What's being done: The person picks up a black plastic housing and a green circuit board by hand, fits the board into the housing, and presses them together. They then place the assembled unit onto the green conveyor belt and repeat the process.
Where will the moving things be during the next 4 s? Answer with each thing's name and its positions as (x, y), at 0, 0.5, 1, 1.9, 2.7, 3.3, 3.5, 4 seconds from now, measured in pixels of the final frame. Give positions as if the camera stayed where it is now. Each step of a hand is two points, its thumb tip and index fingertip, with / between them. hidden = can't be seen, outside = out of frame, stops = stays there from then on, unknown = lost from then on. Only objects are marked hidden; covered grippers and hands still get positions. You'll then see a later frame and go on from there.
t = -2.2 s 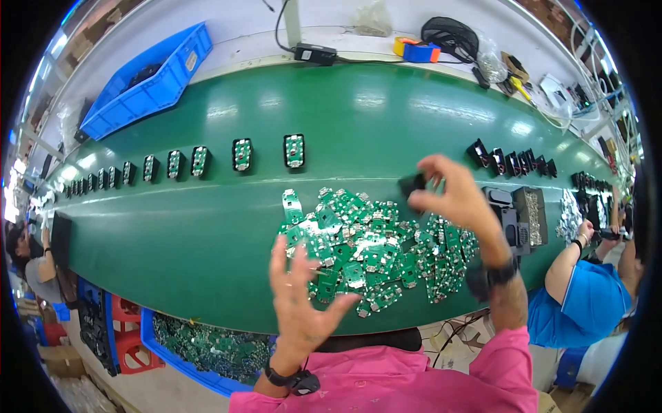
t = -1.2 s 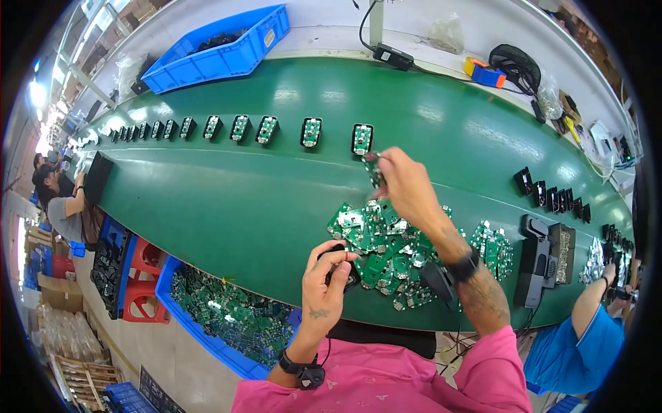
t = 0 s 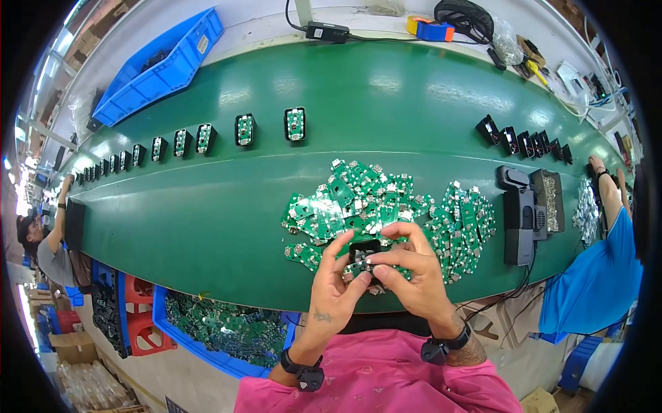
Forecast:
black plastic housing: (364, 256) (368, 254) (365, 256) (368, 252) (375, 259) (394, 254) stops
green circuit board: (362, 268) (368, 266) (368, 268) (373, 264) (376, 266) (393, 259) (391, 253) (393, 249)
left hand: (370, 275)/(354, 234) (371, 271)/(358, 237) (366, 275)/(357, 243) (364, 272)/(366, 244) (366, 282)/(356, 243) (366, 268)/(369, 237) (366, 264)/(368, 229) (375, 259)/(373, 231)
right hand: (379, 270)/(373, 260) (382, 273)/(382, 268) (383, 279)/(386, 274) (379, 276)/(384, 274) (379, 279)/(380, 282) (394, 274)/(396, 280) (398, 262)/(400, 268) (397, 256)/(404, 269)

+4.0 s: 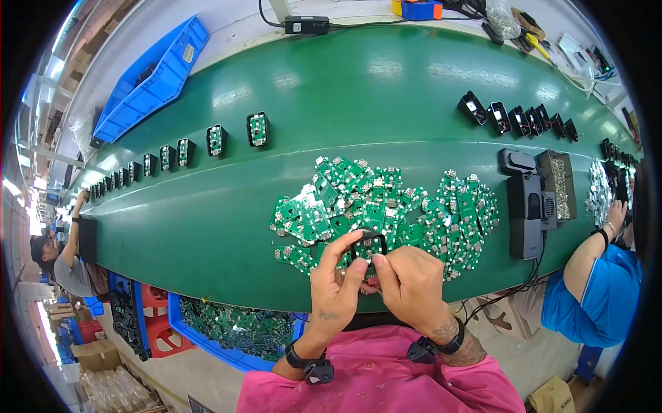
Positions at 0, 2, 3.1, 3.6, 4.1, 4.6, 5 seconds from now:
black plastic housing: (368, 254) (314, 119) (300, 117) stops
green circuit board: (367, 254) (313, 119) (300, 116) stops
black plastic housing: (473, 108) (473, 108) (382, 255) (383, 246) (387, 244) (409, 236) (388, 231)
green circuit board: hidden hidden (444, 223) (424, 252) (396, 257) (391, 260) (386, 262)
left hand: (358, 261)/(354, 231) (327, 256)/(319, 233) (392, 275)/(394, 253) (392, 265)/(400, 252) (403, 270)/(377, 221) (404, 257)/(396, 213) (382, 260)/(368, 221)
right hand: (380, 258)/(389, 270) (321, 117)/(328, 101) (440, 227)/(450, 213) (440, 247)/(447, 235) (409, 254)/(418, 244) (407, 243)/(404, 231) (402, 253)/(402, 250)

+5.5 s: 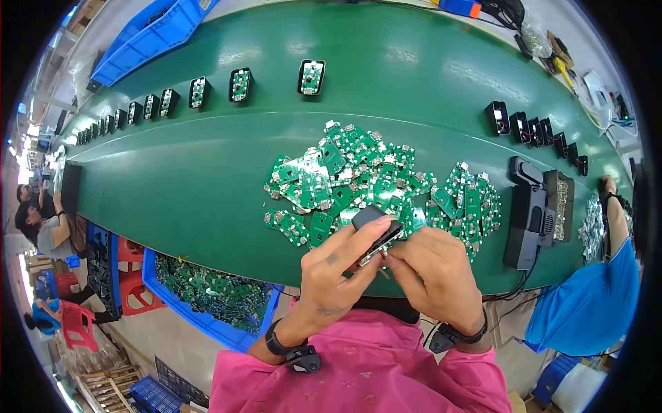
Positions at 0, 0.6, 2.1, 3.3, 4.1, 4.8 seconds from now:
green circuit board: (381, 246) (377, 255) (354, 260) (356, 277) (365, 254) (373, 233)
left hand: (373, 256)/(378, 220) (368, 255)/(381, 221) (364, 246)/(369, 200) (381, 243)/(387, 206) (377, 250)/(382, 211) (367, 231)/(365, 204)
right hand: (395, 261)/(398, 256) (394, 259)/(394, 256) (382, 246)/(386, 240) (391, 245)/(397, 247) (391, 241)/(400, 238) (382, 235)/(383, 199)

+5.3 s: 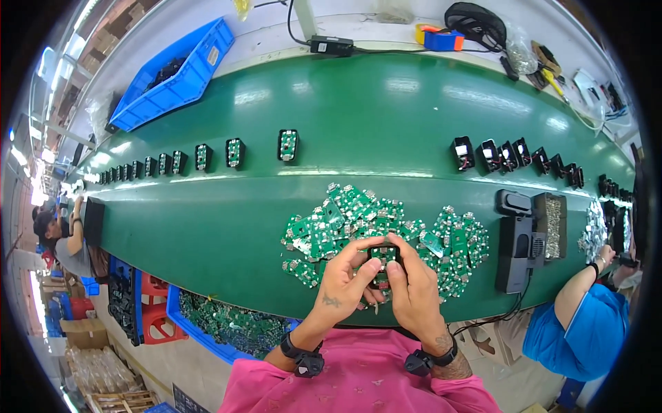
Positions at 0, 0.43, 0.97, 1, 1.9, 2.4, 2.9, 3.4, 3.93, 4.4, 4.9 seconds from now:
black plastic housing: (383, 263) (399, 286) (371, 159) (370, 150) (329, 137) stops
green circuit board: (383, 262) (398, 294) (372, 159) (370, 150) (329, 136) stops
black plastic housing: (462, 154) (462, 154) (462, 154) (462, 154) (354, 216) (332, 223) (334, 212) (365, 221) (367, 218) (376, 218) (391, 231)
green circuit board: hidden hidden hidden hidden hidden hidden (401, 210) (385, 238) (387, 229) (384, 235) (382, 244)
left hand: (377, 262)/(379, 241) (389, 277)/(391, 254) (329, 224)/(332, 204) (329, 225)/(332, 207) (351, 250)/(342, 199) (353, 242)/(364, 232) (354, 227)/(364, 229) (368, 246)/(386, 228) (375, 245)/(389, 229) (381, 249)/(373, 202) (386, 249)/(390, 212)
right hand: (392, 266)/(393, 237) (404, 280)/(408, 255) (382, 157)/(381, 142) (380, 148)/(379, 135) (361, 226)/(372, 201) (412, 204)/(422, 198) (422, 208)/(418, 195) (406, 236)/(404, 224) (409, 229)/(406, 218) (402, 240)/(403, 227) (388, 244)/(387, 234)

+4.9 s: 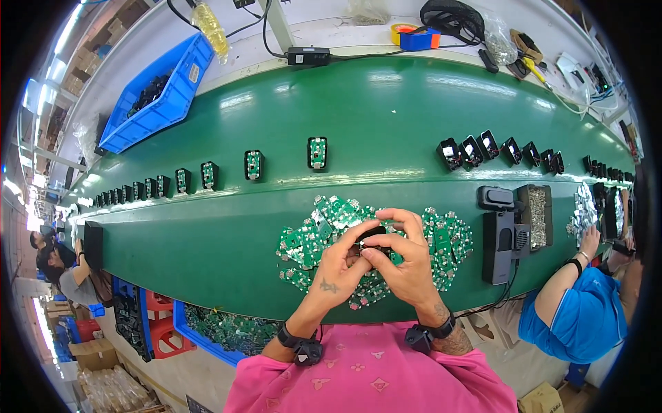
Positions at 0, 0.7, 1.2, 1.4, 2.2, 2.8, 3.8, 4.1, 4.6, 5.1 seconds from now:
black plastic housing: (372, 241) (375, 245) (373, 247) (371, 245) (359, 242) (371, 253) (322, 302) (314, 304) (290, 273) (301, 282)
green circuit board: (367, 251) (367, 248) (370, 249) (368, 253) (364, 257) (377, 269) (323, 320) (308, 306) (285, 284) (298, 289)
left hand: (372, 255)/(372, 220) (381, 254)/(383, 222) (378, 255)/(377, 222) (378, 255)/(377, 222) (365, 260)/(365, 223) (368, 268)/(377, 233) (342, 289)/(329, 249) (348, 281)/(345, 246) (314, 269)/(307, 234) (321, 272)/(321, 245)
right hand: (372, 250)/(371, 242) (378, 246)/(378, 236) (380, 244)/(377, 233) (376, 253)/(369, 242) (388, 258)/(388, 255) (392, 267)/(395, 265) (359, 266)/(360, 272) (367, 258)/(375, 273) (328, 270)/(340, 275) (333, 272)/(348, 280)

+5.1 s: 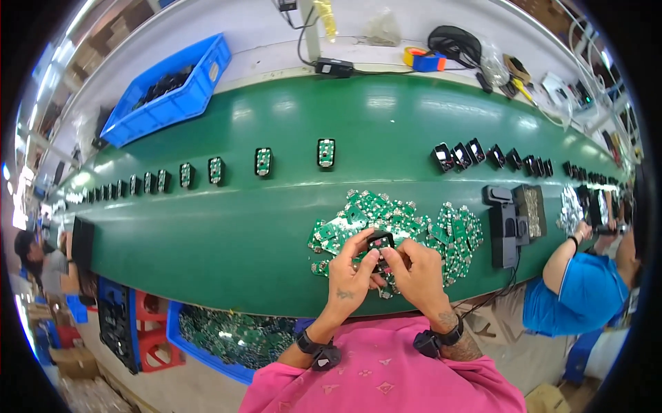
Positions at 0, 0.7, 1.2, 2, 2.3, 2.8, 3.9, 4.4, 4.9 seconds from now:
black plastic housing: (380, 251) (406, 247) (394, 234) (369, 151) stops
green circuit board: (381, 255) (406, 245) (394, 234) (368, 151) stops
black plastic housing: (443, 158) (443, 158) (443, 158) (443, 158) (436, 151) (383, 269) (383, 264) (389, 268) (397, 261)
green circuit board: hidden hidden hidden hidden hidden hidden (417, 244) (405, 262) (401, 266)
left hand: (375, 254)/(370, 230) (389, 243)/(389, 228) (381, 233)/(382, 219) (356, 242)/(354, 230) (337, 262)/(336, 252) (393, 273)/(381, 243) (393, 267)/(390, 261) (394, 270)/(394, 265) (405, 278)/(389, 243)
right hand: (387, 251)/(398, 260) (402, 245)/(400, 223) (394, 233)/(389, 214) (371, 145)/(375, 136) (428, 156)/(439, 142) (395, 267)/(397, 237) (424, 245)/(415, 227) (411, 257)/(410, 247) (403, 267)/(406, 255)

